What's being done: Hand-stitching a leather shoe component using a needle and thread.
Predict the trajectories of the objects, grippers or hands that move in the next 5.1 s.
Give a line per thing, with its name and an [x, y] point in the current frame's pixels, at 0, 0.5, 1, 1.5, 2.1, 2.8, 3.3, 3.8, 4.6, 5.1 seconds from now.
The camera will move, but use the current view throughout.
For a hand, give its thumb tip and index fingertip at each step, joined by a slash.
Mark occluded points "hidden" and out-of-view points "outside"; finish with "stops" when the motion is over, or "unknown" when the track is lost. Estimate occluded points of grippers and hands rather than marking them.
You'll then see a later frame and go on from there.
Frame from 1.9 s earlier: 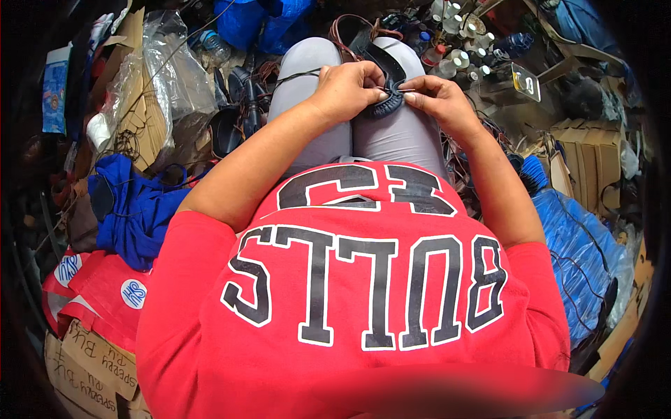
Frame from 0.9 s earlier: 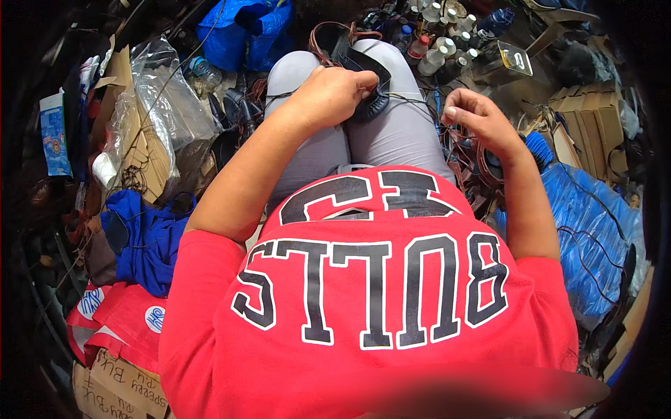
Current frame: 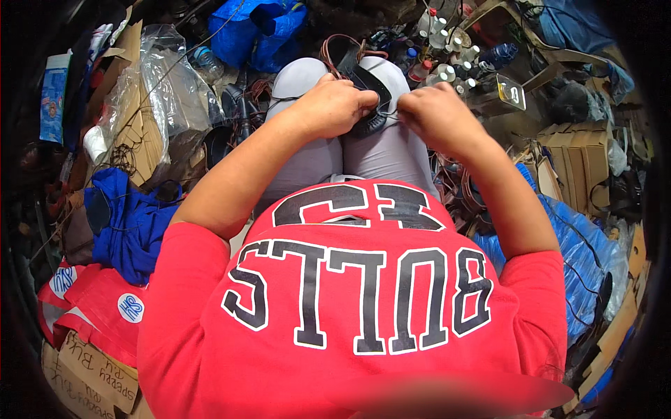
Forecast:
dark leather shoe upper with brown trim: [367, 89] [340, 86] [355, 86] [363, 90] [358, 94] [358, 94] [362, 94] [361, 95] [360, 95] [369, 94]
steel sewing needle: hidden hidden hidden [279, 110] [259, 112] [327, 91] hidden hidden [378, 98] hidden
black stitching thread: [392, 113] [372, 104] [385, 97] [321, 109] [333, 106] [394, 114] [409, 121] [406, 125] [408, 130] [405, 125]
left hand: [363, 114]/[365, 112] [285, 102]/[288, 103] [332, 110]/[333, 111] [267, 111]/[268, 107] [244, 117]/[245, 110] [322, 96]/[335, 78] [377, 110]/[377, 103] [368, 114]/[383, 110] [368, 110]/[375, 102] [361, 106]/[362, 89]
right hand: [408, 115]/[407, 113] [474, 125]/[472, 126] [401, 52]/[399, 49] [379, 101]/[389, 98] [482, 140]/[475, 134] [466, 141]/[452, 125] [403, 109]/[397, 104] [398, 124]/[394, 115] [397, 122]/[390, 114] [400, 117]/[400, 120]

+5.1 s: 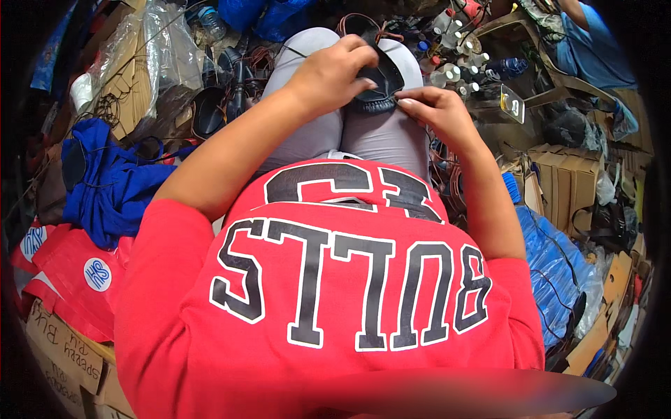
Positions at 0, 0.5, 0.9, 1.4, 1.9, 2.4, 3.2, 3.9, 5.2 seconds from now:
black stitching thread: [409, 111] [411, 99] [410, 109] [405, 107] [424, 109] [402, 110] [405, 114] [407, 110] [398, 112]
left hand: [366, 85]/[371, 67] [308, 13]/[315, 28] outside/[271, 4] [385, 81]/[392, 71] [412, 95]/[402, 82] [396, 92]/[391, 85] [381, 86]/[388, 85] [384, 89]/[396, 88] [331, 80]/[358, 74]
right hand: [405, 103]/[403, 106] [484, 156]/[476, 147] [465, 167]/[456, 163] [404, 94]/[413, 91] [425, 116]/[442, 123] [407, 118]/[425, 125] [422, 111]/[411, 98] [418, 104]/[403, 94] [405, 121]/[395, 101]

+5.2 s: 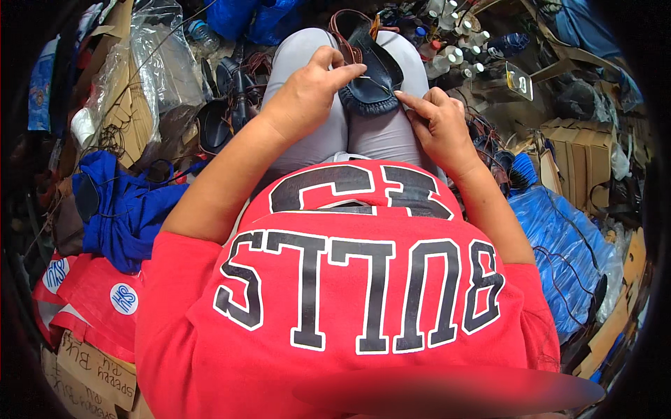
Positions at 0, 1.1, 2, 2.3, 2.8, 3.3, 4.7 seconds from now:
steel sewing needle: [366, 78] [373, 87] [373, 88] [376, 87] hidden hidden hidden
black stitching thread: [403, 108] [413, 108] [415, 107] [414, 108] [413, 105] [284, 87] [408, 97]
left hand: [331, 83]/[357, 73] [356, 89]/[368, 86] [353, 88]/[366, 84] [356, 89]/[368, 86] [368, 89]/[379, 86] [373, 91]/[370, 83] [367, 88]/[372, 83]
right hand: [412, 116]/[399, 96] [427, 101]/[400, 91] [423, 104]/[402, 94] [425, 106]/[400, 93] [418, 103]/[397, 91] [404, 96]/[395, 85] [424, 107]/[425, 100]

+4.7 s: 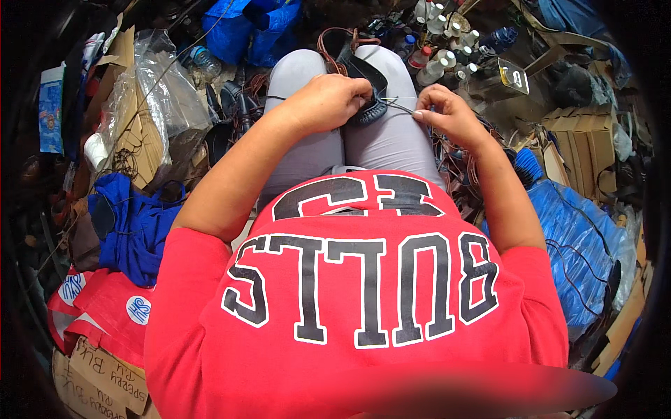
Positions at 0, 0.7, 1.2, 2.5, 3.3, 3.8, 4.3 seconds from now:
dark leather shoe upper with brown trim: [364, 80] [356, 82] stops
steel sewing needle: hidden hidden hidden [391, 84] [390, 98] [388, 99] [383, 102]
black stitching thread: [399, 106] [375, 99] [392, 105] [408, 103] [410, 109] [406, 109] [406, 122]
left hand: [358, 101]/[362, 96] [346, 103]/[350, 99] [201, 67]/[211, 68] [372, 90]/[374, 79] [372, 94]/[377, 90] [369, 98]/[380, 93] [361, 105]/[383, 100]
right hand: [415, 114]/[416, 107] [398, 102]/[393, 100] [475, 55]/[465, 56] [405, 86]/[398, 80] [400, 104]/[397, 96] [398, 105]/[393, 97] [404, 106]/[390, 104]

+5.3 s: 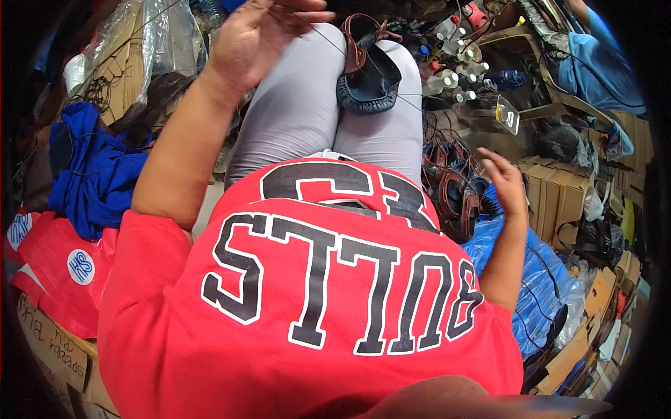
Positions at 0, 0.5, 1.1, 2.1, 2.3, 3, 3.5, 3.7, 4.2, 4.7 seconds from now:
dark leather shoe upper with brown trim: [368, 71] [368, 71] [363, 66] [370, 50] [372, 56] [374, 57] [373, 62] stops
black stitching thread: [407, 98] [399, 98] [277, 94] [297, 91] [302, 91] [295, 50] [395, 100] [400, 103] [407, 98] [404, 99]
left hand: outside [222, 26]/[225, 33] [364, 120]/[365, 103] [331, 24]/[325, 14] [345, 24]/[348, 13] [368, 104]/[372, 93] [391, 82]/[396, 74] [394, 88]/[393, 76] [390, 80]/[389, 70] [383, 75]/[394, 78]
right hand: [489, 161]/[486, 158] [507, 162]/[499, 153] [378, 86]/[387, 74] [381, 91]/[392, 96] [380, 85]/[390, 92] [385, 84]/[395, 88] [397, 100]/[410, 111] [402, 109]/[418, 119] [446, 134]/[452, 144] [416, 103]/[408, 90]

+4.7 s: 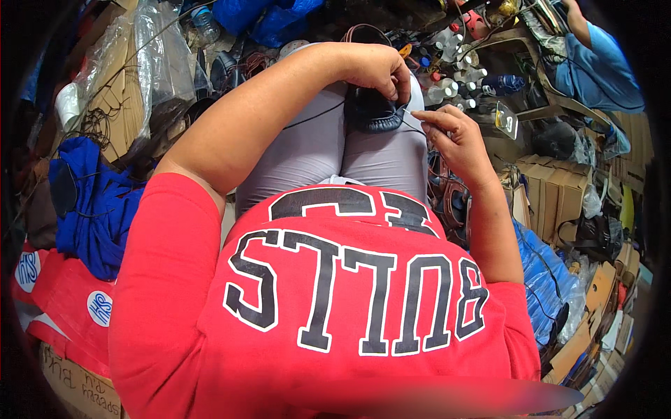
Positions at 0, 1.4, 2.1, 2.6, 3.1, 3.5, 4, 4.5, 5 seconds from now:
steel sewing needle: hidden hidden [363, 113] [380, 109] [386, 109] [385, 109] hidden hidden hidden
steel sewing needle: [409, 112] [396, 109] [394, 113] [397, 113] [396, 113] [405, 117] [396, 115] hidden hidden
black stitching thread: [413, 126] [409, 130] [406, 132] [414, 129] [412, 128] [401, 121] [301, 80] [404, 118] [414, 124]
left hand: [392, 101]/[402, 102] [381, 103]/[392, 95] [335, 109]/[359, 106] [359, 104]/[373, 102] [368, 104]/[378, 104] [365, 113]/[376, 107] [379, 114]/[380, 104] [370, 108]/[372, 103] [375, 110]/[376, 107]
right hand: [425, 130]/[417, 117] [402, 119]/[401, 110] [410, 136]/[399, 118] [419, 123]/[402, 113] [416, 127]/[400, 114] [411, 127]/[401, 112] [396, 120]/[395, 115] [415, 125]/[420, 122] [437, 107]/[437, 101]

